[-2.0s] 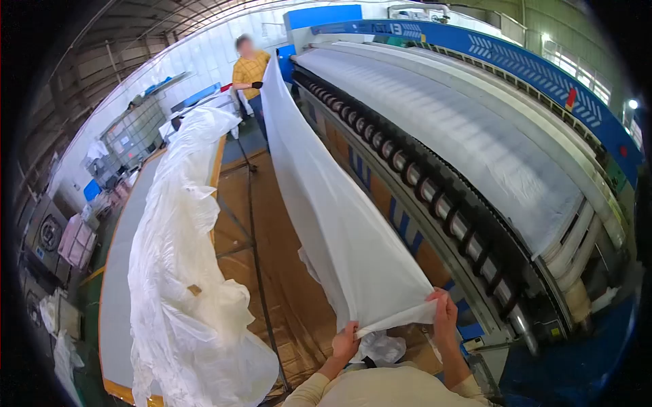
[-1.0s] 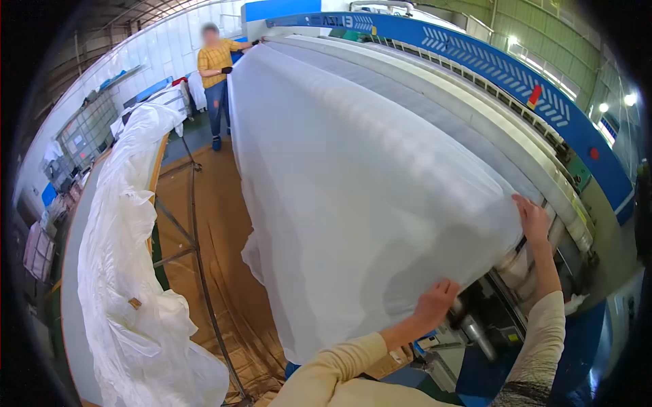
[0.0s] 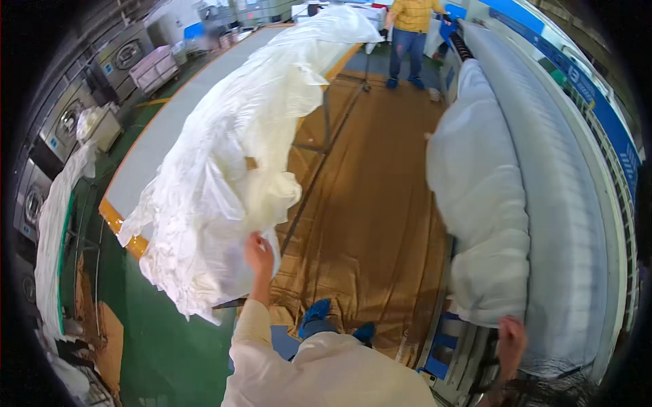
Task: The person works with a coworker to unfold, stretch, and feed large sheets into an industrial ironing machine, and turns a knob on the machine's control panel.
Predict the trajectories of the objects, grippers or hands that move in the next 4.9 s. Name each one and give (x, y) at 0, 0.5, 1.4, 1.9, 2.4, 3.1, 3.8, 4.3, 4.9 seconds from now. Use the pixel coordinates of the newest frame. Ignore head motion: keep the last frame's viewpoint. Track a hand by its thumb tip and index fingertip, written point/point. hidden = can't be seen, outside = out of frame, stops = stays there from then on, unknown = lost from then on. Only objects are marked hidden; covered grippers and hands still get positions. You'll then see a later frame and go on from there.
large white sheet: hidden (275, 137) (336, 122) (344, 118) (432, 154) (431, 213) (432, 153) (414, 127) (410, 137)
left hand: (263, 240)/(259, 234) (194, 211)/(177, 213) (380, 208)/(380, 195) (303, 235)/(318, 240) (343, 124)/(353, 128) (419, 226)/(421, 237) (443, 286)/(451, 278) (369, 265)/(369, 268) (372, 214)/(385, 219)
right hand: (504, 325)/(504, 322) (410, 325)/(408, 323) (346, 236)/(342, 238) (377, 289)/(367, 294) (393, 318)/(392, 290) (455, 388)/(456, 357) (472, 278)/(472, 271) (385, 221)/(389, 223) (426, 250)/(421, 241)

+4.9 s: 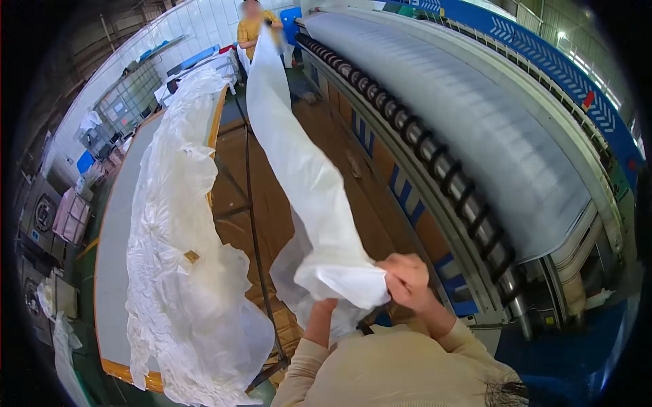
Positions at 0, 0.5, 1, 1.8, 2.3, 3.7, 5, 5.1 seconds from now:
large white sheet: (311, 183) (304, 195) (317, 178) (327, 176) (317, 187) (327, 211) (352, 268) (349, 267)
left hand: (324, 263)/(336, 259) (215, 272)/(222, 261) (380, 312)/(385, 292) (309, 293)/(304, 286) (276, 306)/(274, 305) (314, 334)/(309, 329) (375, 355)/(370, 352) (372, 353)/(366, 350)
right hand: (387, 272)/(378, 269) (364, 308)/(361, 300) (354, 262)/(348, 264) (380, 288)/(373, 272) (351, 288)/(345, 275) (373, 315)/(378, 318) (438, 294)/(441, 303) (430, 292)/(433, 301)

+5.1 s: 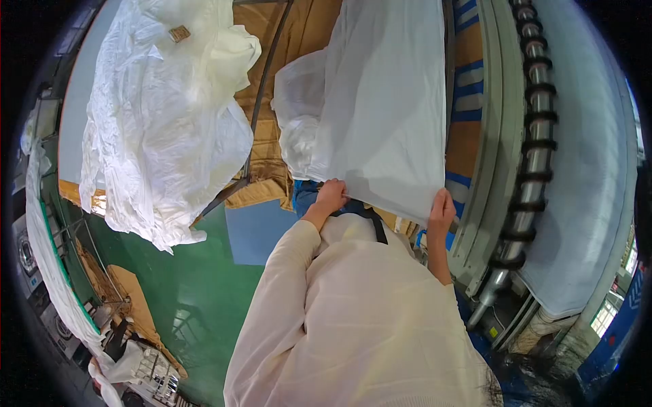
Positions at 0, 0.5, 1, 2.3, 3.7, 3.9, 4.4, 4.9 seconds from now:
large white sheet: (379, 102) (421, 49) (469, 15) (485, 56) (501, 54) (454, 49) (495, 50) hidden
left hand: (346, 198)/(342, 192) (322, 180)/(322, 178) (340, 175)/(339, 169) (329, 163)/(327, 157) (448, 221)/(457, 215) (389, 139)/(398, 128) (207, 49)/(190, 44) (319, 53)/(305, 61)
right hand: (443, 191)/(437, 199) (371, 176)/(373, 182) (386, 164)/(392, 174) (383, 168)/(383, 174) (558, 272)/(559, 273) (562, 259)/(566, 262) (527, 187)/(530, 181) (445, 149)/(440, 144)

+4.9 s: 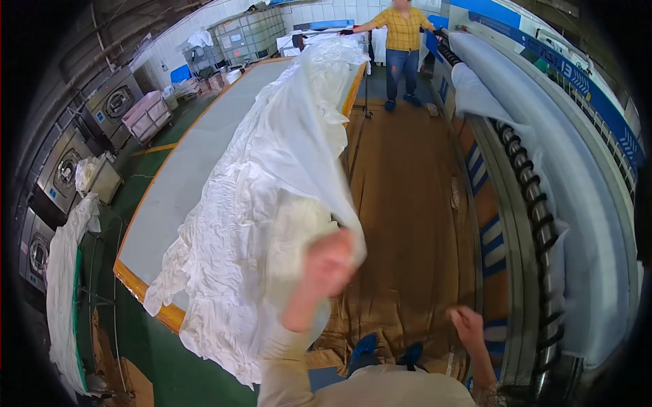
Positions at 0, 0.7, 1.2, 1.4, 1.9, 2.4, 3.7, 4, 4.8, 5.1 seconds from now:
large white sheet with brown tag: (306, 153) (405, 141) (457, 201) (441, 199) (449, 197) (433, 192) (445, 198) (452, 182) (449, 188) (445, 189)
left hand: (346, 258)/(337, 264) (265, 242)/(243, 234) (358, 250)/(336, 222) (411, 289)/(395, 259) (372, 271)/(372, 263) (476, 373)/(527, 345) (361, 299)/(363, 291) (364, 293)/(366, 287) (377, 229)/(362, 204) (372, 224)/(359, 198)
right hand: (458, 313)/(455, 310) (565, 258)/(557, 242) (523, 314)/(520, 305) (488, 314)/(487, 301) (433, 337)/(432, 325) (432, 325)/(432, 320) (452, 300)/(442, 290) (479, 301)/(471, 285) (507, 305)/(500, 299) (505, 315)/(500, 303)

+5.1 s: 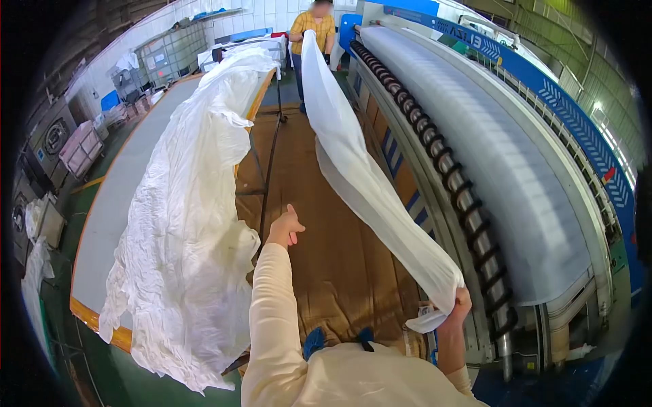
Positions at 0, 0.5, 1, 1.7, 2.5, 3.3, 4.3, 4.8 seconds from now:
large white sheet with brown tag: (362, 178) (350, 176) (337, 190) (272, 175) (302, 200) (326, 211) (329, 207) (347, 209)
left hand: (302, 228)/(285, 205) (320, 209)/(316, 215) (307, 224)/(317, 222) (195, 266)/(177, 245) (254, 296)/(256, 286) (258, 322)/(258, 320) (299, 307)/(298, 302) (285, 329)/(283, 316)
right hand: (456, 287)/(447, 277) (406, 320)/(403, 323) (383, 354)/(382, 352) (378, 339)/(359, 325) (383, 328)/(379, 330) (371, 316)/(367, 317) (412, 299)/(412, 285) (404, 332)/(413, 338)

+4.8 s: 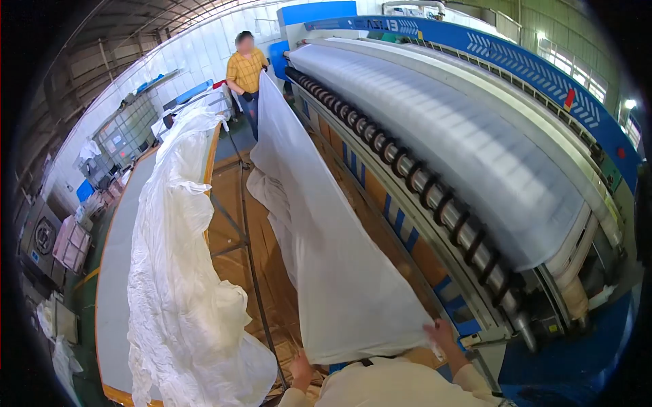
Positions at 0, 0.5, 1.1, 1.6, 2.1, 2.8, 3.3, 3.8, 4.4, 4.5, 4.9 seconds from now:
large white sheet with brown tag: (326, 234) (349, 250) (329, 233) (316, 225) (334, 234) (416, 199) (401, 186) (403, 130) stops
large white sheet: hidden hidden hidden hidden hidden hidden (176, 278) (186, 265) (207, 253) (208, 254) (263, 232)
left hand: (310, 363)/(303, 351) (316, 366)/(317, 347) (321, 365)/(320, 351) (330, 358)/(327, 344) (354, 353)/(355, 335) (475, 350)/(494, 323) (293, 329)/(283, 322) (184, 371)/(173, 377) (367, 316)/(357, 321) (364, 324)/(356, 326) (196, 318)/(206, 305)
right hand: (424, 328)/(435, 331) (418, 280)/(415, 272) (402, 325)/(399, 328) (372, 326)/(379, 328) (432, 298)/(438, 302) (593, 228)/(599, 221) (581, 210)/(582, 200) (463, 267)/(462, 267) (328, 276)/(307, 291) (331, 287)/(316, 294) (437, 257)/(414, 241)

